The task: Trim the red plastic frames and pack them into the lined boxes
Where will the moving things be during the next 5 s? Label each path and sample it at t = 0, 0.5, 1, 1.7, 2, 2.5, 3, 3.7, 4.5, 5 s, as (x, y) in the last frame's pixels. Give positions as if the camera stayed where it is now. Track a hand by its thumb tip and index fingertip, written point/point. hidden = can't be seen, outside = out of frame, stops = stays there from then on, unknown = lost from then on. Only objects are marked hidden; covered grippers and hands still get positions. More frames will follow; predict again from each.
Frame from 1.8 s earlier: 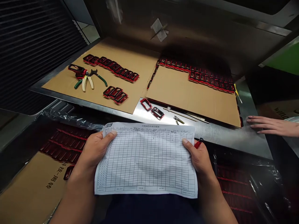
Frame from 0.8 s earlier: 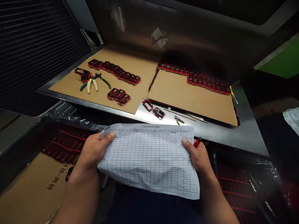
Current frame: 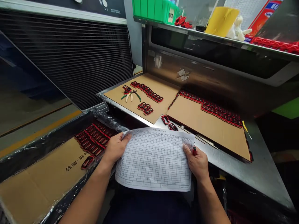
printed paper form: (154, 159) (164, 162) (163, 149) (163, 147) (164, 147) (168, 151) (167, 152) (168, 155) (167, 152) (169, 151)
red pen: (194, 151) (200, 152) (200, 145) (201, 145) (200, 144) (204, 145) stops
left hand: (134, 134)/(131, 139) (136, 130)/(133, 138) (137, 123)/(135, 133) (140, 123)/(137, 132) (141, 123)/(138, 131) (144, 122)/(142, 131) (145, 123)/(142, 132) (143, 125)/(139, 133) (146, 123)/(142, 129) (146, 122)/(142, 128)
right hand: (183, 145)/(181, 145) (186, 149)/(183, 150) (188, 139)/(186, 142) (189, 137)/(187, 142) (189, 137)/(187, 141) (191, 139)/(189, 144) (191, 141)/(190, 147) (190, 143)/(190, 149) (190, 140)/(187, 146) (190, 139)/(188, 147)

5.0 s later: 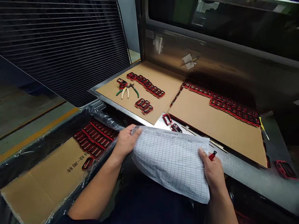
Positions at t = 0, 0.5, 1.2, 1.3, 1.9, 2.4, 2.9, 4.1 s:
printed paper form: (171, 162) (169, 159) (170, 163) (170, 163) (172, 162) (172, 162) (177, 159) outside
red pen: (212, 156) (213, 156) (214, 156) (214, 156) (215, 156) (215, 155) (218, 152) outside
left hand: (143, 128)/(140, 134) (140, 128)/(142, 130) (142, 129)/(143, 132) (142, 129)/(143, 133) (141, 127)/(139, 137) (143, 128)/(138, 138) (147, 129)/(146, 135) outside
right hand: (197, 147)/(194, 154) (200, 146)/(194, 152) (199, 146)/(195, 151) (199, 147)/(195, 151) (201, 145)/(198, 150) (199, 145)/(197, 150) (201, 144)/(200, 149) outside

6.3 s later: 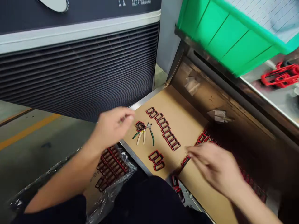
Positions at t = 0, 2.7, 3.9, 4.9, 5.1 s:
small cluster of red-black frames: (156, 161) (162, 164) (154, 159) stops
bunch of red-black frames: (173, 142) (173, 142) (170, 140) (177, 174) (181, 185)
left hand: (133, 118)/(138, 118) (160, 171)/(161, 154) (159, 167)/(158, 150) (178, 171)/(181, 164) (177, 177)/(182, 172)

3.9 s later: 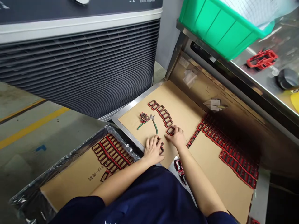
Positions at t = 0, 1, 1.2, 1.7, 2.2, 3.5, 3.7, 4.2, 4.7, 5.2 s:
bunch of red-black frames: (171, 130) (182, 151) (187, 158) (186, 160) (189, 163) (175, 153) (166, 145) (144, 115) (144, 113) (141, 111)
bunch of red-black frames: (166, 118) (166, 118) (166, 118) (166, 118) (166, 118) (166, 118) (166, 118) (162, 111) (164, 115) (165, 117)
left hand: (163, 155)/(161, 139) (183, 147)/(185, 143) (183, 151)/(187, 148) (179, 152)/(186, 154) (178, 152)/(188, 155) (178, 151)/(176, 148) (168, 141)/(167, 136) (145, 121)/(146, 114) (149, 117)/(143, 110) (143, 117)/(142, 109)
right hand: (168, 134)/(175, 126) (175, 159)/(183, 141) (182, 168)/(191, 147) (188, 179)/(194, 154) (185, 175)/(199, 155) (175, 160)/(178, 144) (166, 154)/(170, 136) (163, 110)/(167, 110) (165, 115)/(171, 116) (164, 117)/(169, 116)

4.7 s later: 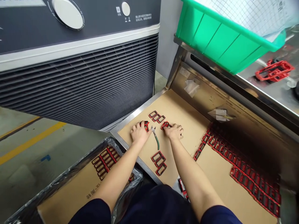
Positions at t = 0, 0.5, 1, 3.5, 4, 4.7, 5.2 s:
bunch of red-black frames: (145, 126) (142, 123) (149, 108) hidden hidden hidden hidden
small pile of red-black frames: (145, 127) (142, 125) (149, 108) hidden hidden hidden hidden
single red frame: hidden hidden (137, 137) (137, 137) (137, 137) (142, 155) hidden
left hand: (150, 130)/(144, 122) (144, 130)/(142, 121) (153, 110)/(152, 109) unknown

